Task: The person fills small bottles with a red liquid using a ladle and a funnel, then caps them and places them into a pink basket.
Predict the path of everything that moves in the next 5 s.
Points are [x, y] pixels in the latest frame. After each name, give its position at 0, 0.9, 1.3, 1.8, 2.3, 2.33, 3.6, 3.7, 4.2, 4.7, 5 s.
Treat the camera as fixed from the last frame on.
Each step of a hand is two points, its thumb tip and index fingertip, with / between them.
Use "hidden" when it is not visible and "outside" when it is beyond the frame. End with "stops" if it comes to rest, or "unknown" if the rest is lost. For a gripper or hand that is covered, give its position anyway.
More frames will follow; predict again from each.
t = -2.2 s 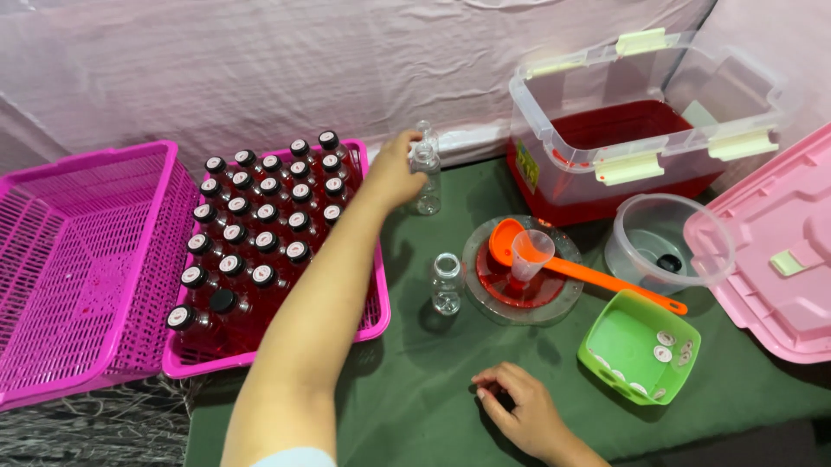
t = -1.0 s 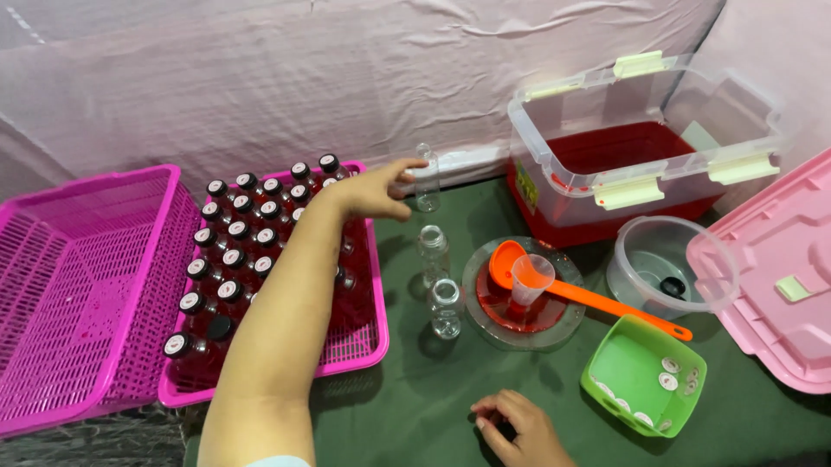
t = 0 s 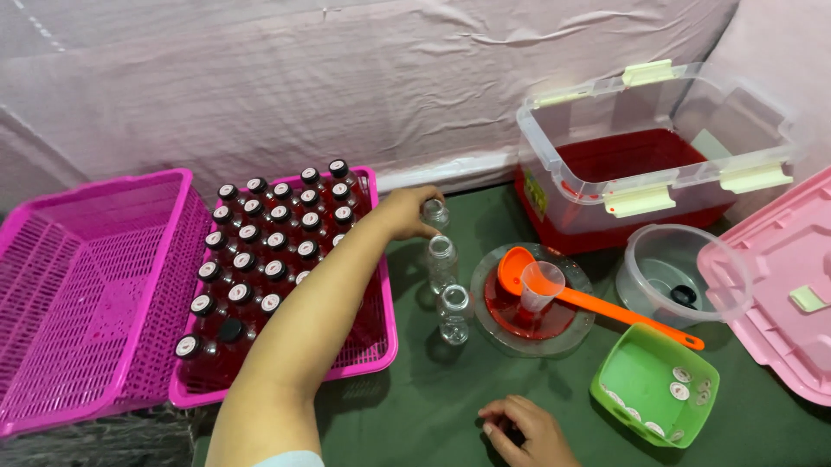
left hand: [436, 240]/[441, 205] [374, 321]/[371, 255] [350, 300]/[365, 271] [383, 309]/[369, 260] [445, 446]/[445, 419] stops
right hand: [486, 424]/[481, 418] [488, 425]/[482, 419] [489, 425]/[483, 418] [490, 426]/[485, 418] [682, 365]/[689, 363] [677, 366]/[689, 367] [617, 347]/[652, 377] [635, 338]/[634, 369] [614, 368]/[614, 353] stops

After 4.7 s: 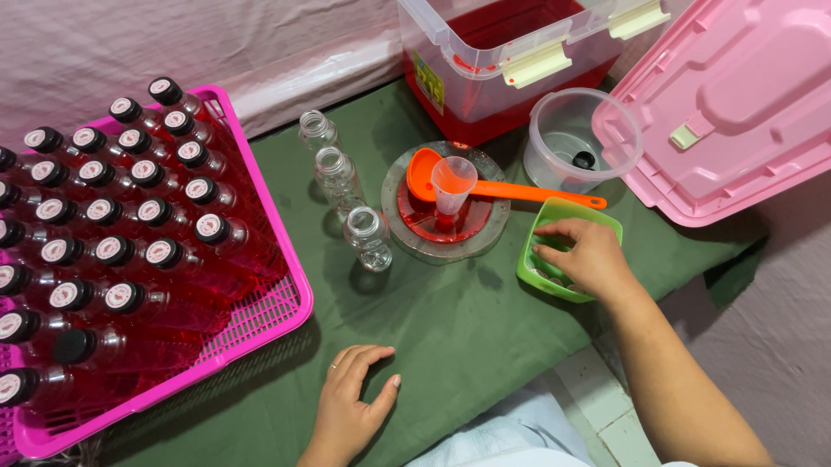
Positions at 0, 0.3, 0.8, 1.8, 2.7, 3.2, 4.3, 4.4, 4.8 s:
right hand: [537, 250]/[535, 238] [538, 252]/[537, 241] [532, 246]/[535, 237] [538, 254]/[537, 243] [532, 265]/[531, 252] stops

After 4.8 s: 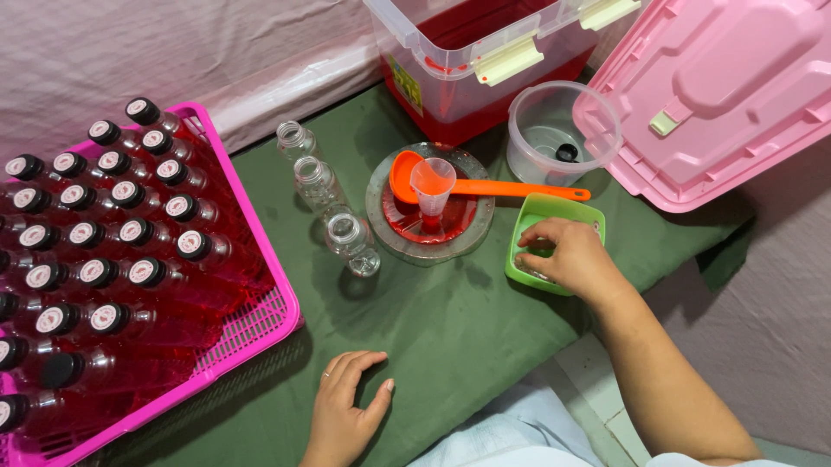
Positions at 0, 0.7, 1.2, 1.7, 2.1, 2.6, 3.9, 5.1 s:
round white label sticker: hidden hidden hidden [528, 244] [453, 275] [91, 361] [64, 367] [62, 373]
left hand: [388, 382]/[384, 360] [388, 382]/[384, 360] [389, 382]/[386, 359] [387, 383]/[385, 360] [371, 403]/[365, 378] [64, 465]/[34, 445] [69, 421]/[57, 380] [83, 406]/[60, 375]
right hand: [519, 261]/[522, 250] [524, 254]/[521, 251] [528, 259]/[526, 259] [532, 244]/[540, 249] [465, 272]/[470, 279] [119, 355]/[120, 356] [82, 355]/[103, 353] [251, 392]/[229, 359]

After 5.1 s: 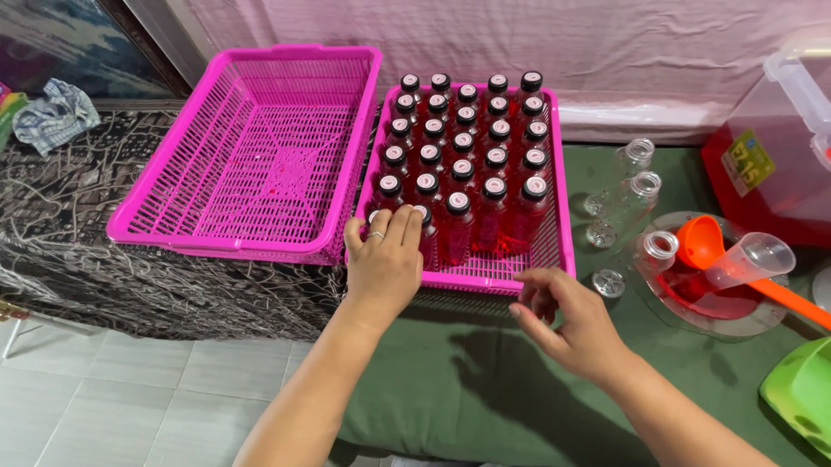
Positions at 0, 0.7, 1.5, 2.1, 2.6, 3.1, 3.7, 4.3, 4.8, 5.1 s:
orange plastic ladle: [771, 288] [771, 288] [771, 288] [771, 288] [771, 288] [771, 288] [796, 296] outside outside outside
left hand: [408, 241]/[418, 214] [412, 251]/[422, 211] [413, 253]/[418, 212] [459, 258]/[451, 224] [617, 369]/[624, 324] [660, 300]/[612, 240] [645, 295]/[617, 252] [639, 297]/[615, 256] stops
right hand: [516, 308]/[516, 275] [526, 384]/[520, 364] [537, 373]/[532, 358] [537, 372]/[533, 356] outside outside outside outside outside outside

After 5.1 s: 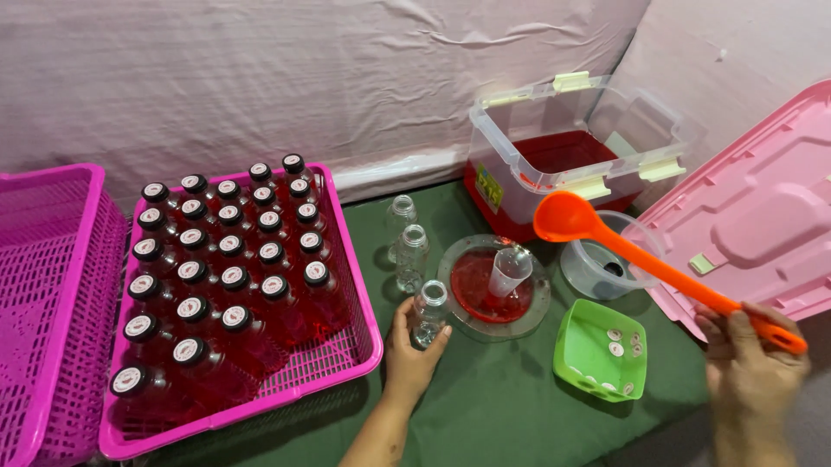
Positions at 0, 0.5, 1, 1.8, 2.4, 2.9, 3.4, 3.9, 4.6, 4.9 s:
orange plastic ladle: [649, 263] [630, 123] [556, 143] [583, 152] [618, 127] [665, 104] [657, 152] [628, 199] [622, 206] [623, 209]
right hand: [734, 311]/[749, 306] [705, 129]/[707, 124] [594, 108]/[583, 115] [648, 112]/[642, 120] [704, 91]/[702, 96] [774, 60]/[773, 58] [780, 91]/[784, 100] [742, 145]/[748, 147] [746, 148]/[752, 156] [748, 151]/[753, 159]

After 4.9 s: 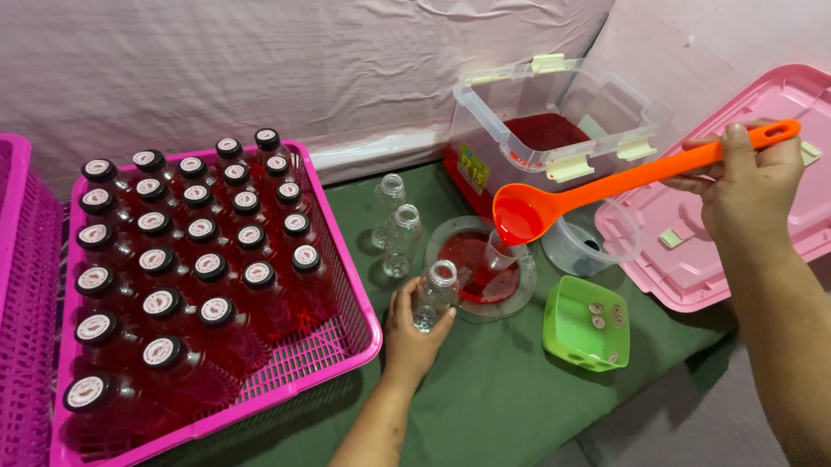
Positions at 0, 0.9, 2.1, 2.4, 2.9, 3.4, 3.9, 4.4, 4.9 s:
orange plastic ladle: [628, 180] [631, 190] [632, 236] [637, 240] [665, 217] [572, 240] [559, 252] stops
right hand: [738, 125]/[741, 132] [741, 149]/[740, 154] [732, 271]/[740, 260] [750, 290]/[758, 274] [780, 244]/[787, 239] [631, 259]/[640, 258] [618, 268]/[646, 263] [532, 269]/[558, 237] [476, 268]/[499, 237]

